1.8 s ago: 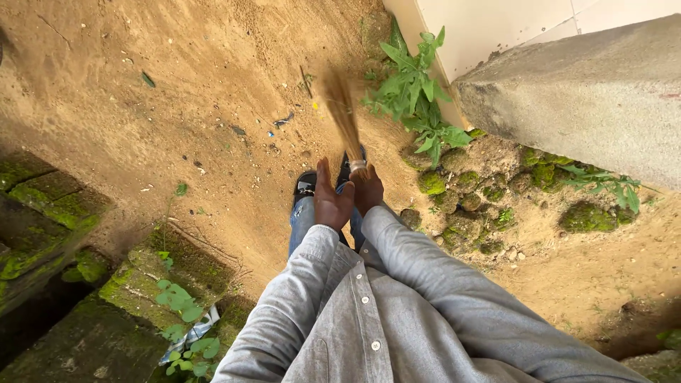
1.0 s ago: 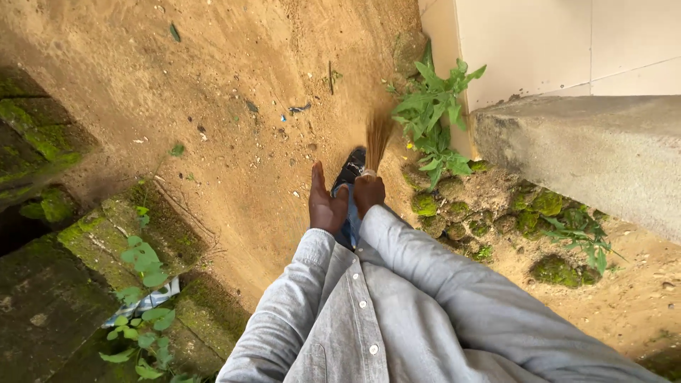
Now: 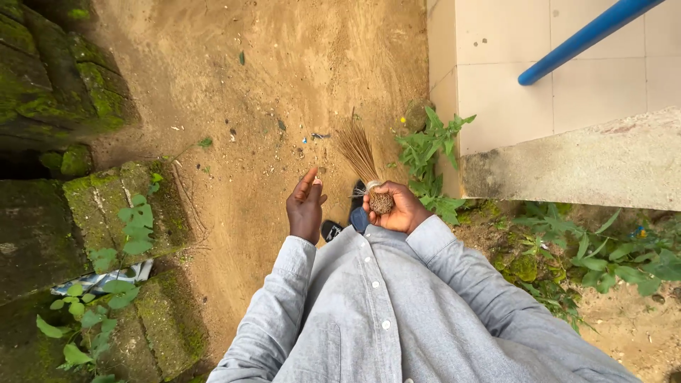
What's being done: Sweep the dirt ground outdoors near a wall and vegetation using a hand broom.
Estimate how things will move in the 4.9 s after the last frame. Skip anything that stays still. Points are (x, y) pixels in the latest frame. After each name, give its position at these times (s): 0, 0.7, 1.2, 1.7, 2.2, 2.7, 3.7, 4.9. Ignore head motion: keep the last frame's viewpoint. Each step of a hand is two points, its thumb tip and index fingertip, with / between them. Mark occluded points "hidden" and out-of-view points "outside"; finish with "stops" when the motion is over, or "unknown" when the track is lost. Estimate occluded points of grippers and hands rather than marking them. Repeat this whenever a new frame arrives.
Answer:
straw hand broom: (365, 166) (366, 167) (387, 144) (392, 141) (365, 143) (345, 129) (366, 80) (332, 127)
left hand: (318, 182)/(314, 170) (326, 192)/(321, 189) (334, 189)/(318, 182) (342, 195)/(327, 192) (315, 189)/(299, 182) (325, 171)/(300, 165) (337, 130)/(328, 137) (345, 133)/(333, 144)
right hand: (378, 187)/(370, 188) (380, 161)/(375, 179) (401, 143)/(393, 159) (397, 159)/(395, 162) (375, 156)/(377, 158) (367, 144)/(367, 141) (381, 81)/(383, 77) (367, 120)/(356, 111)

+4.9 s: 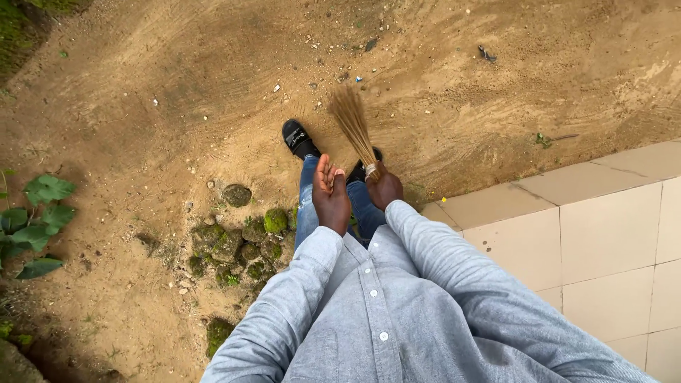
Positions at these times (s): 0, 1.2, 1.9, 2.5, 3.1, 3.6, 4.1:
straw hand broom: (356, 133) (372, 98) (359, 67) (300, 58) (248, 46) outside outside
left hand: (339, 169)/(324, 154) (306, 138)/(287, 120) (265, 107)/(247, 92) (225, 82)/(208, 66) (223, 52)/(205, 36) (245, 2)/outside outside
right hand: (372, 174)/(382, 157) (363, 137)/(373, 137) (349, 104)/(358, 110) (316, 92)/(327, 91) (284, 85)/(291, 70) (308, 40)/(324, 39) (366, 39)/(375, 43)

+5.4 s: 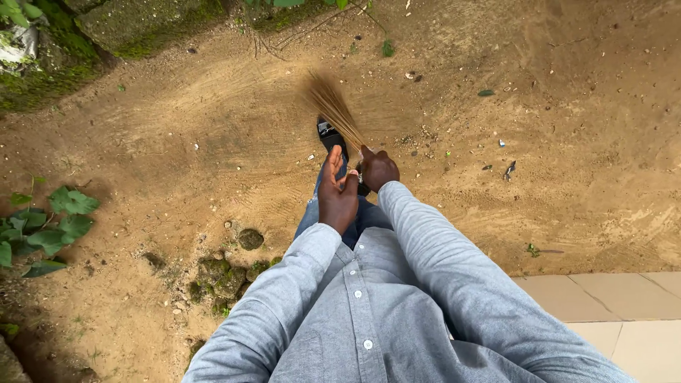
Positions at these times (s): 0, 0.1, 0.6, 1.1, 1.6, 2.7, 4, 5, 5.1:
straw hand broom: (339, 115) (376, 109) (338, 89) (411, 77) (346, 51) (447, 10) outside outside outside
left hand: (354, 172)/(336, 146) (346, 166)/(328, 141) (345, 135)/(327, 109) (321, 103)/(303, 81) (313, 66)/(294, 39) (359, 16)/outside outside outside outside
right hand: (360, 163)/(361, 145) (382, 153)/(386, 140) (352, 144)/(360, 127) (390, 106)/(399, 108) (365, 91)/(372, 82) (440, 49)/(447, 52) (469, 12)/(476, 17) outside outside

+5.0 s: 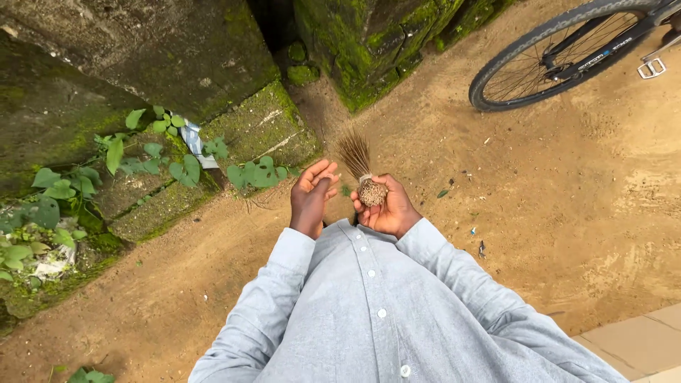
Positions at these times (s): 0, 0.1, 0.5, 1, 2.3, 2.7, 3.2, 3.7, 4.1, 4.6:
straw hand broom: (361, 167) (359, 166) (359, 169) (348, 174) (350, 149) (339, 145) (334, 144) (333, 149) (330, 160) (332, 168)
left hand: (327, 176)/(326, 161) (330, 178)/(330, 162) (357, 205)/(353, 180) (351, 210)/(356, 181) (370, 188)/(373, 175) (376, 187)/(372, 176) (366, 192)/(367, 176) (364, 201)/(365, 180) (355, 214)/(354, 190) (355, 222)/(355, 196)
right hand: (376, 175)/(363, 182) (369, 173)/(358, 186) (359, 180)/(352, 195) (353, 188)/(344, 197) (364, 172)/(350, 180) (370, 169)/(356, 175) (365, 174)/(348, 182) (362, 179)/(344, 185) (352, 191)/(336, 195) (355, 198)/(339, 202)

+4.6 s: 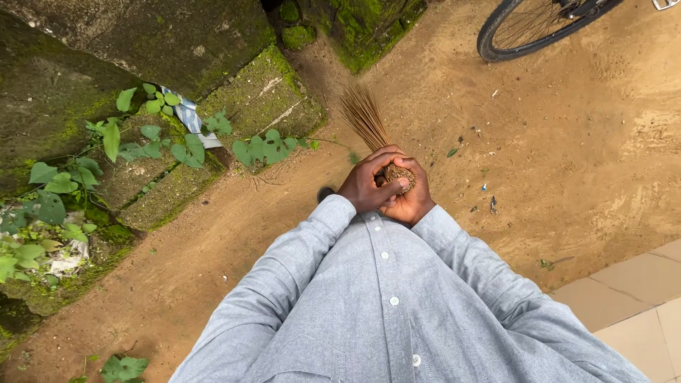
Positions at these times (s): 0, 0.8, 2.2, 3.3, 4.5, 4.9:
straw hand broom: (371, 129) (390, 109) (376, 82) (411, 80) (421, 110) (439, 101)
left hand: (402, 184)/(397, 157) (425, 140)/(394, 97) (398, 87)/(380, 73) (418, 87)/(405, 70) (450, 81)/(441, 61) (450, 77)/(441, 58)
right hand: (399, 158)/(381, 165) (405, 133)/(395, 139) (387, 107)/(381, 109) (430, 105)/(429, 105) (443, 132)/(444, 131) (445, 129)/(451, 128)

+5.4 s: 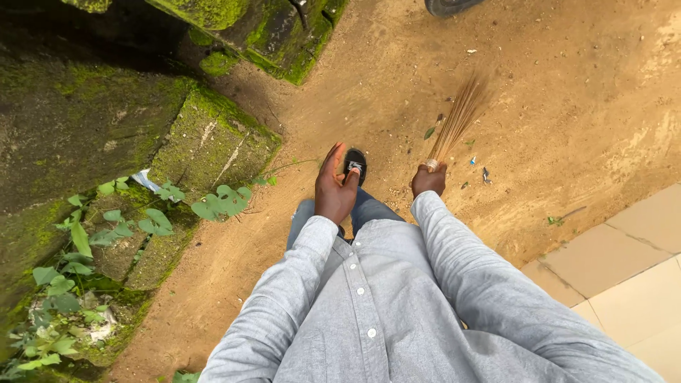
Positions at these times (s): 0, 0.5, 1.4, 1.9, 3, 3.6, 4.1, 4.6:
straw hand broom: (450, 132) (423, 157) (433, 186) (414, 241) (386, 179) (431, 206) (477, 160) (435, 185)
left hand: (356, 170)/(342, 144) (402, 149)/(394, 120) (444, 153)/(441, 139) (431, 181)/(433, 170) (469, 168)/(506, 162) (460, 167)/(497, 168) (463, 160)/(504, 160) (466, 171)/(501, 175)
right hand: (423, 166)/(439, 162) (440, 174)/(432, 175) (431, 217)/(421, 205) (406, 254)/(398, 244) (389, 164)/(387, 160) (410, 191)/(410, 188) (442, 156)/(443, 152) (415, 173)/(410, 171)

